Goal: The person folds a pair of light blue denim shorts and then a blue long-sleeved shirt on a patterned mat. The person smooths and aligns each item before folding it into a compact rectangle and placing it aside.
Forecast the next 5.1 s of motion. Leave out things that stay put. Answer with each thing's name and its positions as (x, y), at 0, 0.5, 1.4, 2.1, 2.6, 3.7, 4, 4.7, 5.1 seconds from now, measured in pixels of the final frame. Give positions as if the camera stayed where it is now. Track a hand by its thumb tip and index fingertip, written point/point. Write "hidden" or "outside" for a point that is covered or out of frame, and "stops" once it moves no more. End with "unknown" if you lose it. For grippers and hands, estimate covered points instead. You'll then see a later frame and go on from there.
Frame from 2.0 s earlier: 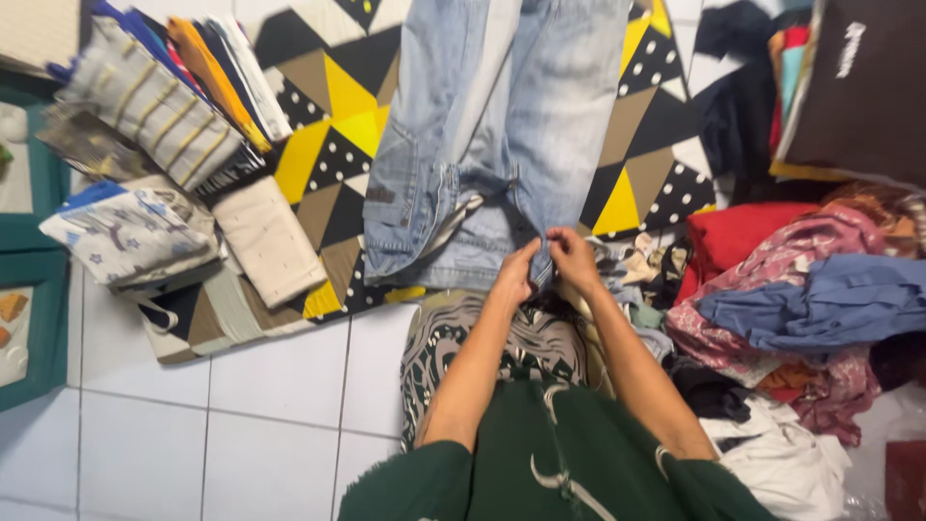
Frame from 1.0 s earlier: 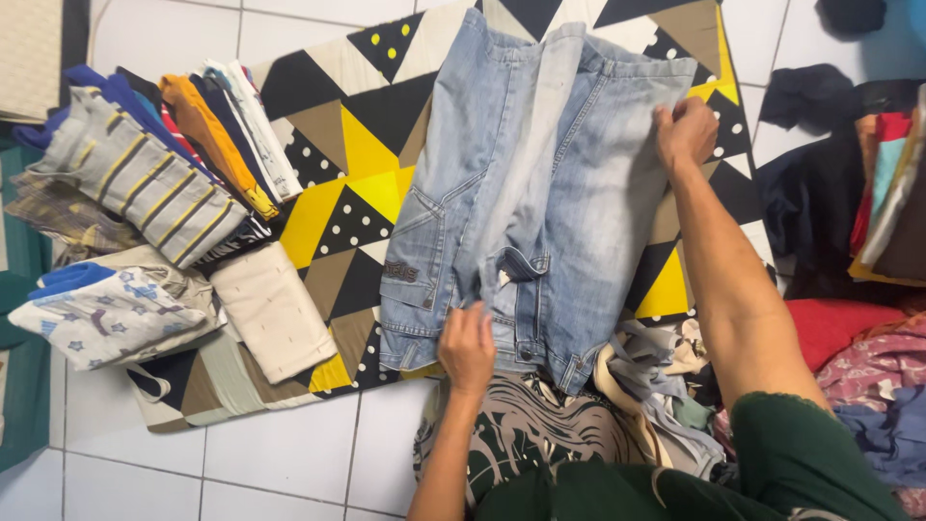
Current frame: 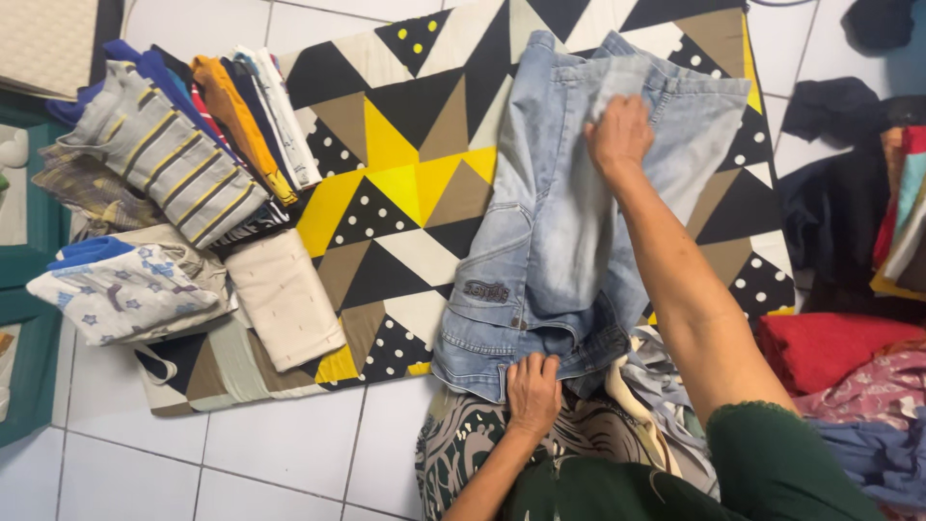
light blue denim shorts: (579, 210) (577, 207) (599, 211) (578, 198) (512, 108) (577, 161) (588, 158) (583, 155) (581, 160)
left hand: (560, 380)/(556, 355) (569, 416)/(574, 403) (595, 383)/(592, 369) (652, 372)/(591, 314) (509, 192)/(570, 179) (451, 199)/(433, 205) (407, 164)/(417, 152) (397, 157)/(400, 173) (430, 162)/(397, 182)
right hand: (587, 122)/(610, 107) (688, 57)/(682, 66) (698, 162)/(713, 165) (661, 89)/(650, 104) outside (705, 274)/(698, 275) (709, 278)/(719, 276) (700, 277)/(693, 282) (682, 279)/(689, 279)

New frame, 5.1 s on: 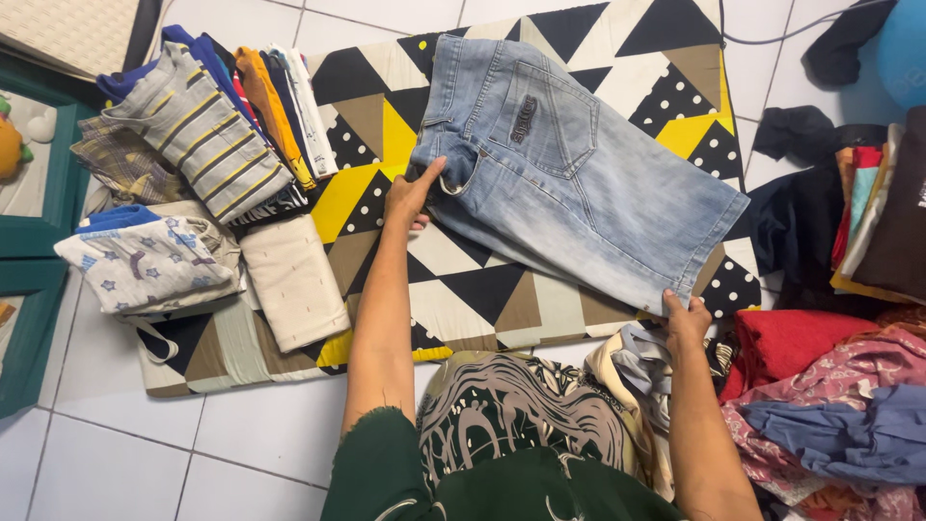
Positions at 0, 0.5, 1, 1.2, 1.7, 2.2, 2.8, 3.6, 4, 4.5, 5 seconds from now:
light blue denim shorts: (574, 174) (575, 173) (579, 223) (581, 226) (573, 225) (574, 227) (577, 225) (528, 211) (509, 217) (523, 219) (520, 221)
left hand: (442, 163)/(408, 185) (428, 171)/(426, 176) (432, 278)/(427, 277) (434, 272)/(430, 271) (434, 266)/(415, 269) (544, 276)/(536, 228) (529, 278)/(499, 225) (522, 218)/(554, 221) (513, 242)/(511, 224) (582, 254)/(582, 221) (566, 244)/(549, 201)
right hand: (666, 285)/(673, 286) (683, 276)/(693, 273) (710, 299)/(723, 293) (707, 298)/(726, 295) (704, 304)/(724, 303) (561, 270)/(594, 234) (689, 287)/(733, 280) (555, 265)/(577, 227) (505, 280)/(520, 250) (618, 279)/(633, 269) (607, 289)/(625, 278)

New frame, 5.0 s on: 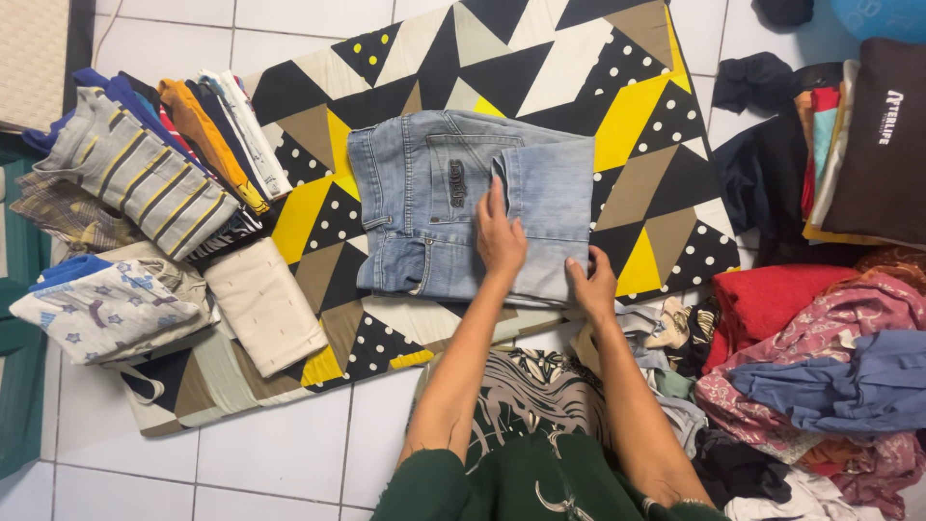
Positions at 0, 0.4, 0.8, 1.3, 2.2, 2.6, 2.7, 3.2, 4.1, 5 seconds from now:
light blue denim shorts: (475, 207) (464, 206) (406, 212) (377, 201) (391, 223) (463, 259) stops
left hand: (522, 225)/(498, 183) (542, 213)/(521, 180) (453, 192)/(454, 172) (366, 288)/(394, 257) (390, 297)/(397, 298) (411, 307)/(405, 310) (411, 303)/(399, 307) (389, 287)/(387, 292) (480, 262)/(456, 224) (471, 301)/(419, 267)
right hand: (572, 263)/(590, 249) (548, 267)/(553, 239) (435, 270)/(453, 223) (351, 245)/(368, 198) (456, 166)/(466, 152) (549, 282)/(563, 264) (556, 271)/(581, 253) (527, 219)/(536, 212) (481, 253)/(490, 216) (481, 269)/(507, 222)

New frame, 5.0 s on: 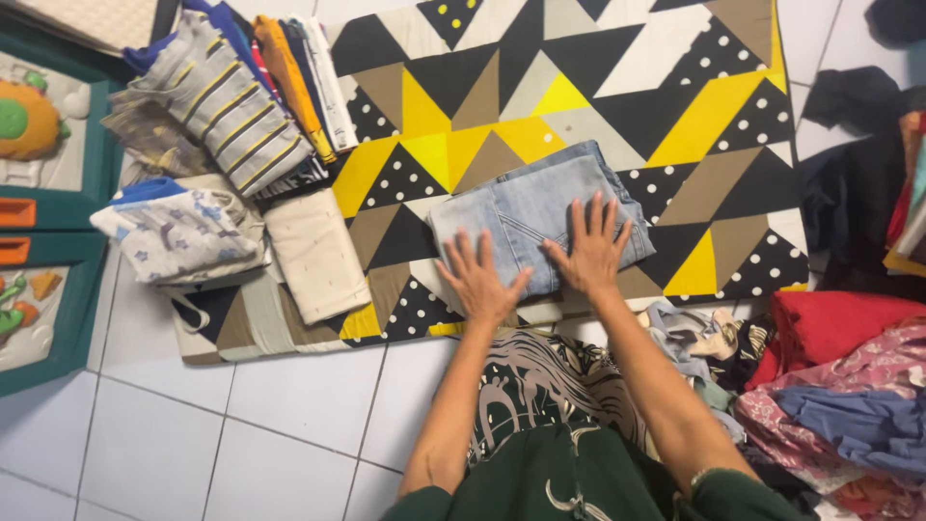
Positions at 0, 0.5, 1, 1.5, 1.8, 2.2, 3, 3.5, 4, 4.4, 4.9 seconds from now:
light blue denim shorts: (538, 224) (539, 229) (530, 227) (548, 211) (736, 152) outside outside stops
blue shirt: (861, 427) (861, 427) (861, 427) (861, 427) (861, 427) (861, 427) (861, 427) outside (671, 242) (616, 165) outside
left hand: (531, 273)/(485, 231) (544, 309)/(505, 245) (481, 252)/(454, 261) (505, 225)/(473, 215) (708, 123)/(690, 69) outside (625, 313)/(618, 292) (679, 324)/(673, 295) (658, 248)/(647, 223) (554, 115)/(556, 124) outside
right hand: (545, 243)/(579, 200) (547, 256)/(574, 211) (604, 211)/(643, 185) (624, 229)/(623, 224) (787, 226)/(778, 229) outside outside outside (659, 382)/(697, 332) (756, 260)/(747, 226) outside

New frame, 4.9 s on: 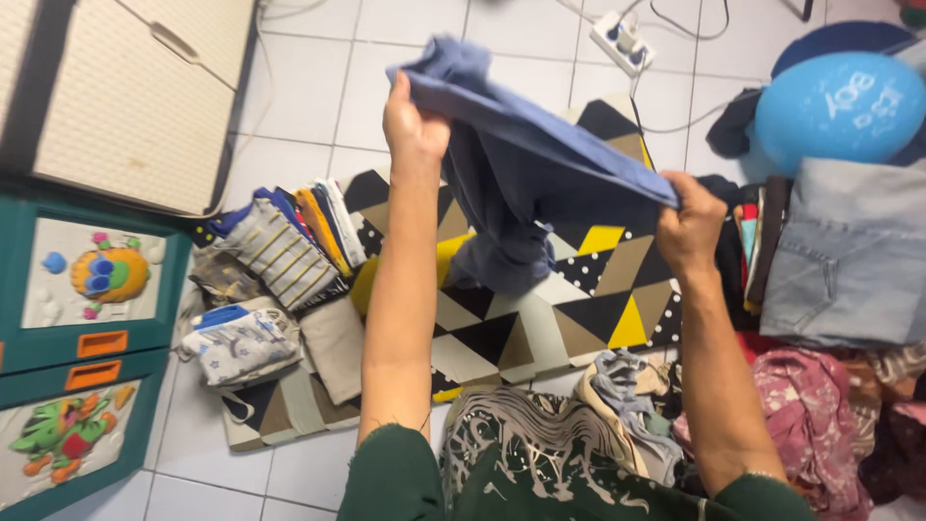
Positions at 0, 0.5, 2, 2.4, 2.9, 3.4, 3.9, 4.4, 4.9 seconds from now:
blue shirt: (514, 159) (458, 119) (529, 261) (521, 237) (509, 223) (523, 261) (525, 285) (526, 274) (524, 276)
left hand: (397, 74)/(415, 59) (307, 158)/(312, 143) (512, 372)/(515, 366) (520, 290)/(517, 289) (500, 272)/(503, 244) (534, 341)/(521, 302) (534, 293)/(536, 285) (510, 262)/(505, 250) (518, 271)/(504, 253)
right hand: (670, 191)/(662, 172) (719, 141)/(701, 123) (591, 353)/(588, 343) (549, 332)/(565, 290) (539, 279)/(531, 267) (559, 274)/(556, 261) (582, 275)/(575, 253) (548, 265)/(536, 245) (557, 253)/(553, 251)

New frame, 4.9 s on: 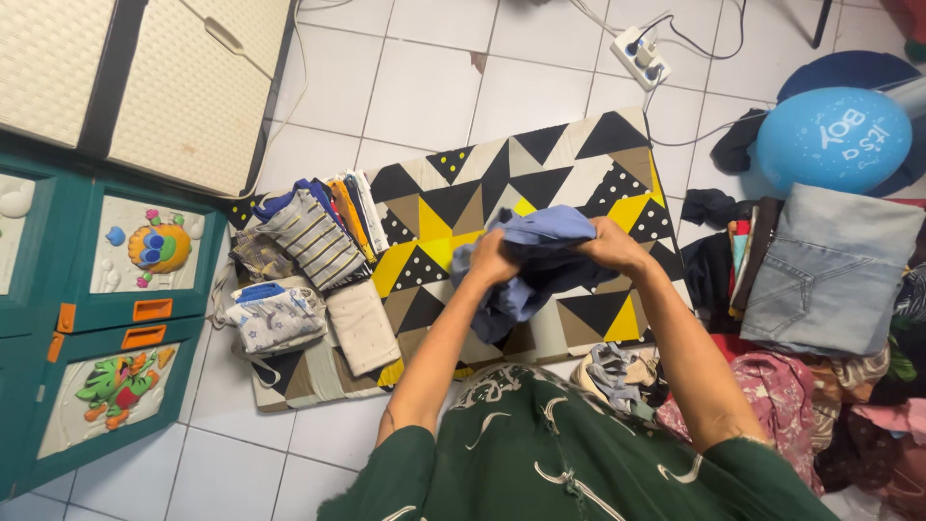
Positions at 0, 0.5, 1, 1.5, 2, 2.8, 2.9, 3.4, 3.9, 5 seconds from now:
blue shirt: (532, 260) (534, 248) (522, 259) (547, 268) (518, 243) (608, 199) (621, 213) (595, 243) (597, 241) (537, 266)
left hand: (531, 258)/(518, 238) (533, 222)/(531, 214) (578, 254)/(564, 243) (499, 214)/(491, 202) (505, 275)/(497, 259) (488, 211)/(480, 208) (491, 247)/(471, 231) (415, 224)/(422, 216) (414, 243)/(404, 227) (594, 292)/(587, 285)
right hand: (572, 245)/(568, 242) (556, 246)/(557, 241) (549, 250)/(552, 226) (547, 267)/(535, 265) (592, 246)/(572, 224) (776, 163)/(777, 148) (782, 173)/(789, 151) (815, 224)/(808, 195) (845, 204)/(844, 182) (537, 252)/(530, 246)

